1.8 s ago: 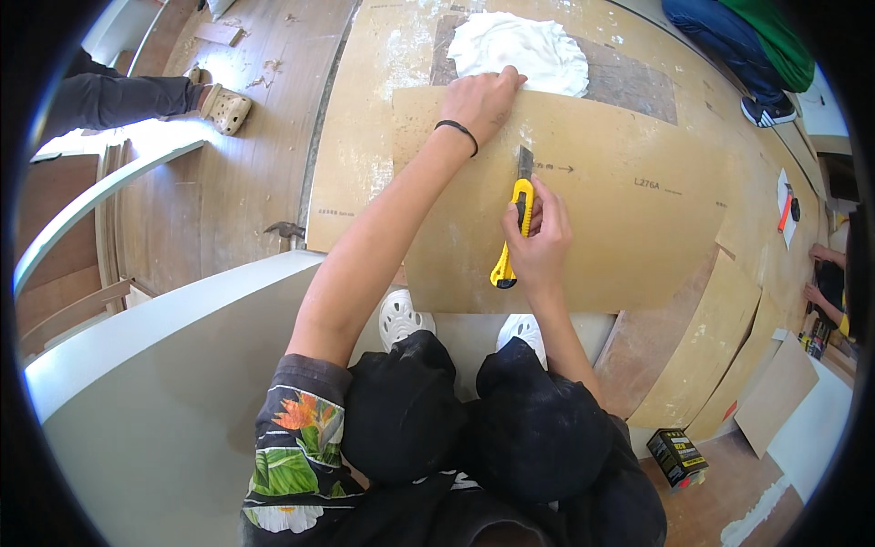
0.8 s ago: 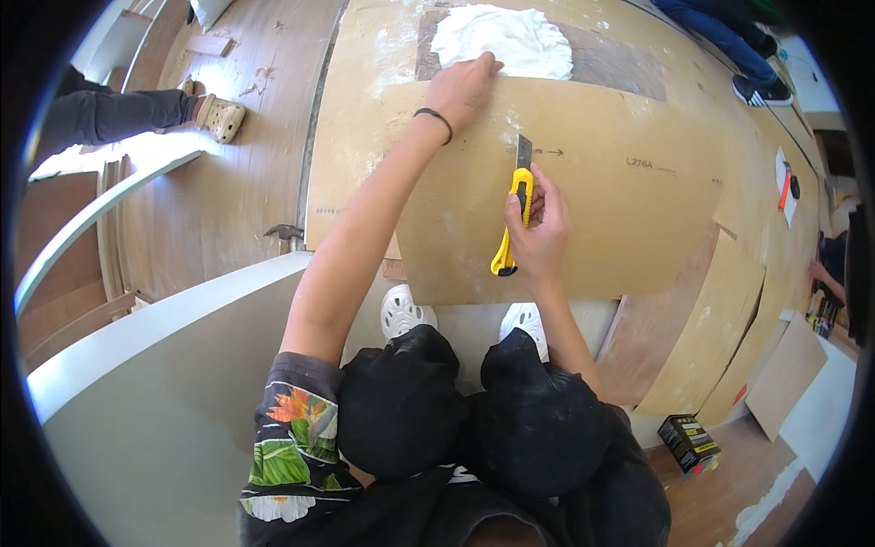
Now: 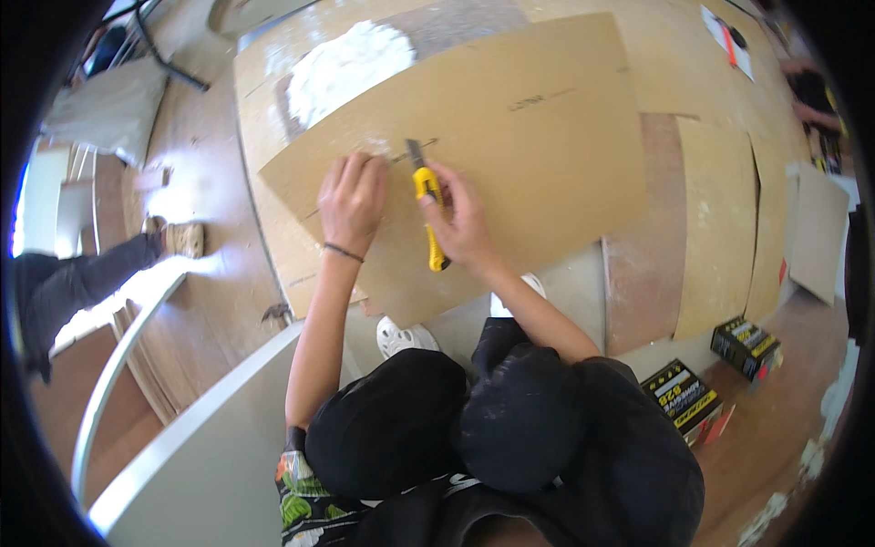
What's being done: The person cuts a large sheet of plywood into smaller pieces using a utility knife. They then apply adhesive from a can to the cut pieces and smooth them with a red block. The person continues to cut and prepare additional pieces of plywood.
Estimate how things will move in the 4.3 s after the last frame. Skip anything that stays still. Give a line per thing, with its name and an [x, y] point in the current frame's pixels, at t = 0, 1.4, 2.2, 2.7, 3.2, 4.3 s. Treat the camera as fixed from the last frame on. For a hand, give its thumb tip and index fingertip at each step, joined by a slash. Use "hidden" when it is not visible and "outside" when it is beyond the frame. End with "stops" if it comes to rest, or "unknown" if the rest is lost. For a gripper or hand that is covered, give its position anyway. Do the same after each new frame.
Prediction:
yellow utility knife: [428, 202] [438, 229] [466, 216] [449, 159] [443, 134] [473, 142]
large thin tan plywood sheet: [465, 164] [424, 163] [424, 159] [429, 164] [450, 157] [432, 152]
left hand: [379, 173]/[378, 165] [287, 202]/[300, 182] [284, 181]/[292, 172] [305, 130]/[271, 109] [325, 78]/[301, 63] [359, 141]/[353, 128]
right hand: [427, 200]/[432, 166] [399, 242]/[368, 228] [451, 230]/[447, 201] [456, 169]/[435, 148] [447, 137]/[425, 125] [461, 127]/[450, 113]

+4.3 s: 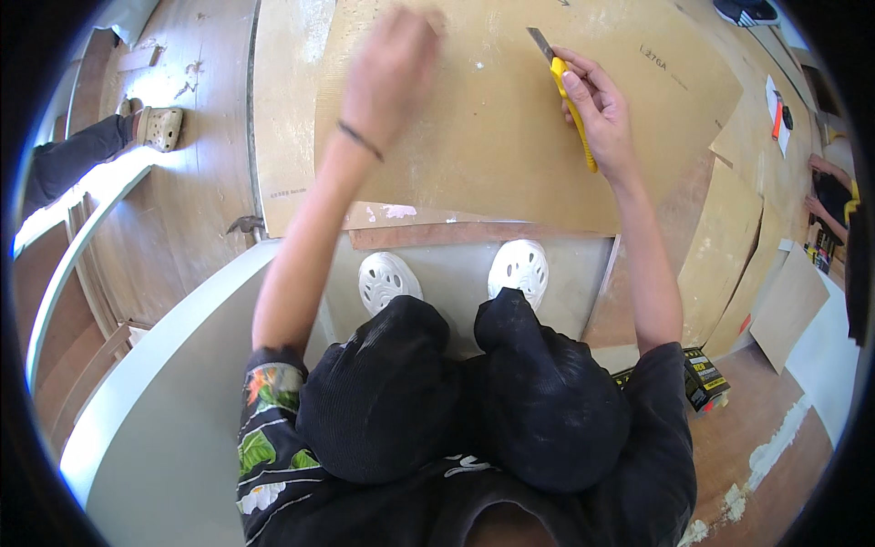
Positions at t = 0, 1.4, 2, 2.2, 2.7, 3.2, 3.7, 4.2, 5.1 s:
yellow utility knife: [565, 96] [538, 124] [547, 173] [523, 171] [530, 143] [494, 152] [491, 148] stops
large thin tan plywood sheet: [522, 89] [522, 89] [503, 136] [503, 134] [503, 109] [511, 93] stops
left hand: [436, 41]/[436, 25] [413, 31]/outside [336, 164]/[339, 159] [338, 162]/[330, 159] [337, 61]/[320, 73] [357, 13]/[333, 33] [363, 16]/[332, 35] stops
right hand: [562, 76]/[549, 56] [523, 106]/[537, 85] [534, 162]/[551, 127] [508, 175]/[513, 134] [524, 145]/[521, 108] [481, 125]/[494, 95] [481, 121]/[492, 91] [480, 119]/[488, 89] [479, 114]/[487, 86]

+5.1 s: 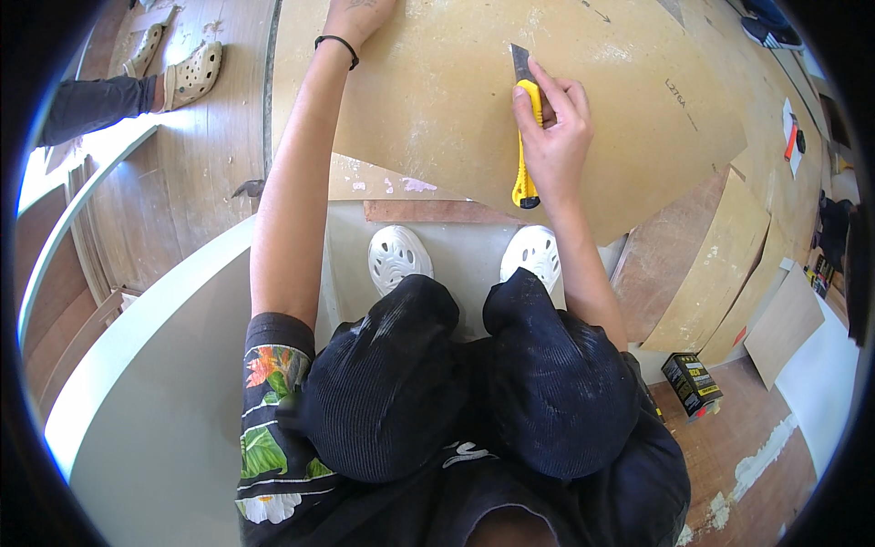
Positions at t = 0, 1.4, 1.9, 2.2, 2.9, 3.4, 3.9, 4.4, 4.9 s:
yellow utility knife: [528, 123] [527, 124] [526, 123] [525, 123] [621, 91] [620, 96] [601, 122] [588, 123] [590, 148]
large thin tan plywood sheet: [547, 77] [544, 78] [543, 77] [543, 76] [519, 79] stops
left hand: outside outside outside outside [535, 130]/[559, 91] [318, 5]/[288, 2] [370, 64]/[342, 41] [374, 22]/[367, 25] [301, 7]/[301, 13]
right hand: [519, 92]/[530, 65] [518, 95]/[529, 68] [517, 93]/[529, 66] [514, 89]/[527, 63] [641, 63]/[634, 54] [639, 71]/[634, 59] [615, 93]/[612, 79] [594, 103]/[599, 86] [608, 122]/[598, 103]

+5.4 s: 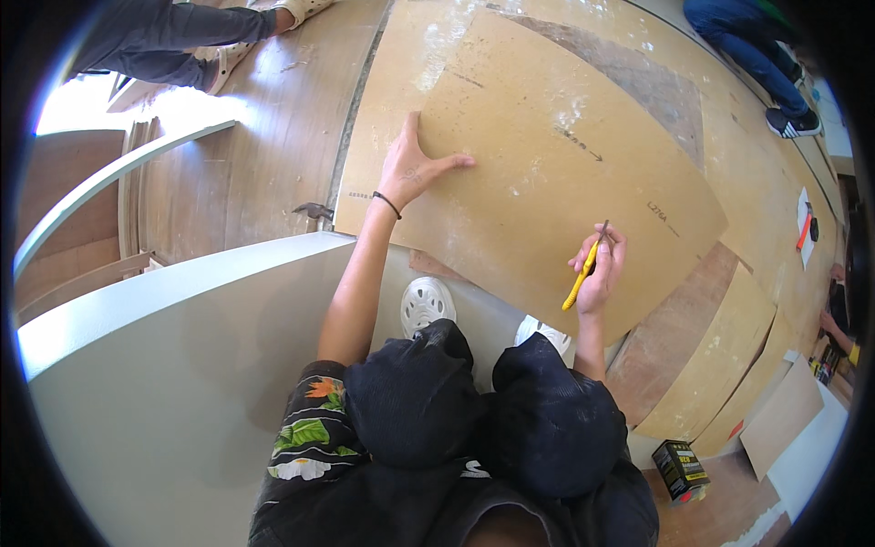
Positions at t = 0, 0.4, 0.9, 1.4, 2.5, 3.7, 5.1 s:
yellow utility knife: [588, 265] [582, 266] [578, 266] [575, 266] [567, 262] [579, 264] [681, 149]
large thin tan plywood sheet: [550, 175] [551, 179] [547, 178] [547, 180] [569, 198] [579, 203] [546, 189]
left hand: [466, 156]/[419, 114] [459, 148]/[431, 135] [467, 70]/[452, 70] [449, 41]/[449, 58] [506, 109]/[502, 105] [339, 100]/[336, 93] [442, 104]/[429, 84]
right hand: [605, 243]/[596, 228] [597, 240]/[587, 226] [590, 237]/[581, 226] [589, 236]/[577, 225] [577, 235]/[568, 223] [565, 252]/[565, 232] [654, 136]/[662, 141]

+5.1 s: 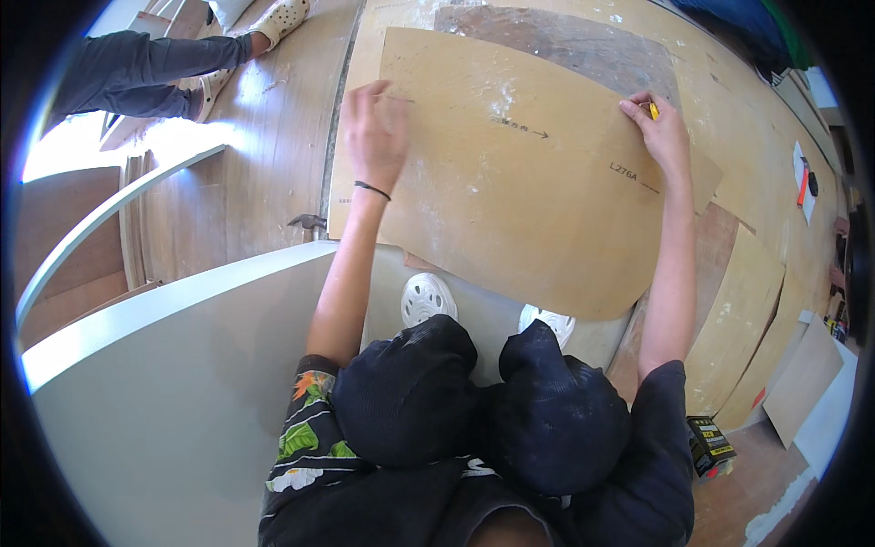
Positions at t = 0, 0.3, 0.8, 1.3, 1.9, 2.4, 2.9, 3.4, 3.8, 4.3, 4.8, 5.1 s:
yellow utility knife: [654, 112] [653, 111] [651, 130] [657, 121] [688, 119] [623, 101] [650, 131] [649, 120] [682, 135] [705, 200] [664, 283] [686, 301]
large thin tan plywood sheet: [522, 171] [527, 171] [531, 174] [530, 173] [527, 170] [520, 168] [518, 169] [509, 160] [530, 177] [508, 162] [503, 149] [546, 173]
left hand: [404, 102]/[389, 85] [473, 116]/[479, 102] [464, 118]/[474, 102] [468, 123]/[475, 104] [462, 104]/[462, 92] [473, 106]/[471, 104] [396, 52]/[385, 54] [405, 120]/[406, 128] [411, 141]/[425, 145] [356, 132]/[362, 149] [348, 122]/[345, 148] [414, 138]/[402, 168]
right hand: [622, 102]/[633, 107] [632, 99]/[635, 101] [622, 105]/[628, 101] [632, 103]/[636, 97] [662, 90]/[664, 84] [597, 90]/[607, 84] [616, 101]/[614, 86] [608, 95]/[612, 82] [633, 107]/[640, 99] [702, 151]/[698, 163] [665, 238]/[674, 261] [696, 255]/[700, 274]

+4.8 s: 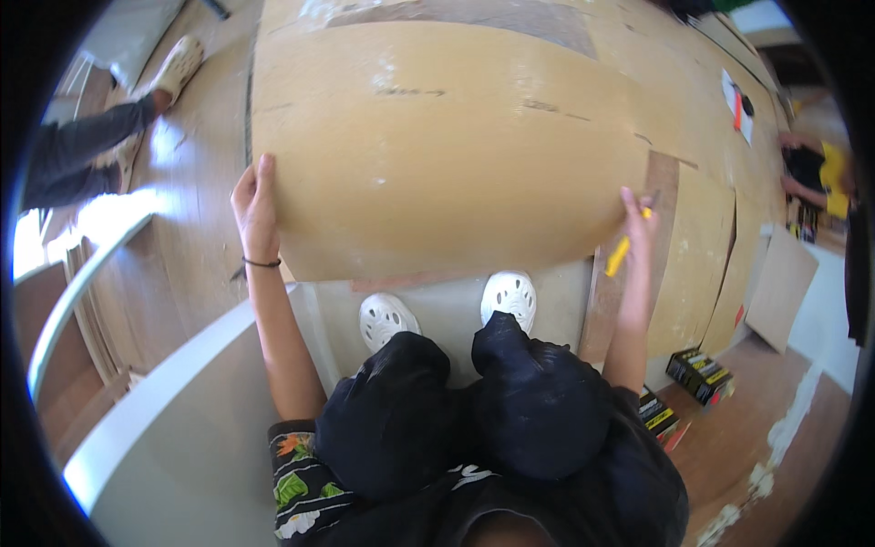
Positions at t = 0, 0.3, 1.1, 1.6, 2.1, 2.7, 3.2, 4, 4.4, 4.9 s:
yellow utility knife: [632, 235] [656, 246] [509, 225] [503, 224] [503, 226] [501, 218] [499, 217] [514, 217] stops
large thin tan plywood sheet: [440, 144] [490, 156] [481, 173] [481, 175] [483, 177] [483, 173] [482, 168] stops
left hand: [267, 156]/[271, 185] [343, 156]/[337, 191] [434, 244]/[448, 215] [382, 199]/[354, 194] [382, 198]/[358, 194] [383, 196]/[356, 197] [382, 198]/[348, 197] [443, 245]/[450, 231] [444, 238]/[452, 222] [321, 187]/[318, 179]
right hand: [622, 192]/[637, 212] [656, 199]/[663, 216] [493, 227]/[489, 209] [488, 224]/[470, 214] [489, 223]/[473, 214] [485, 216]/[470, 207] [486, 214]/[474, 205] [499, 212]/[494, 198] stops

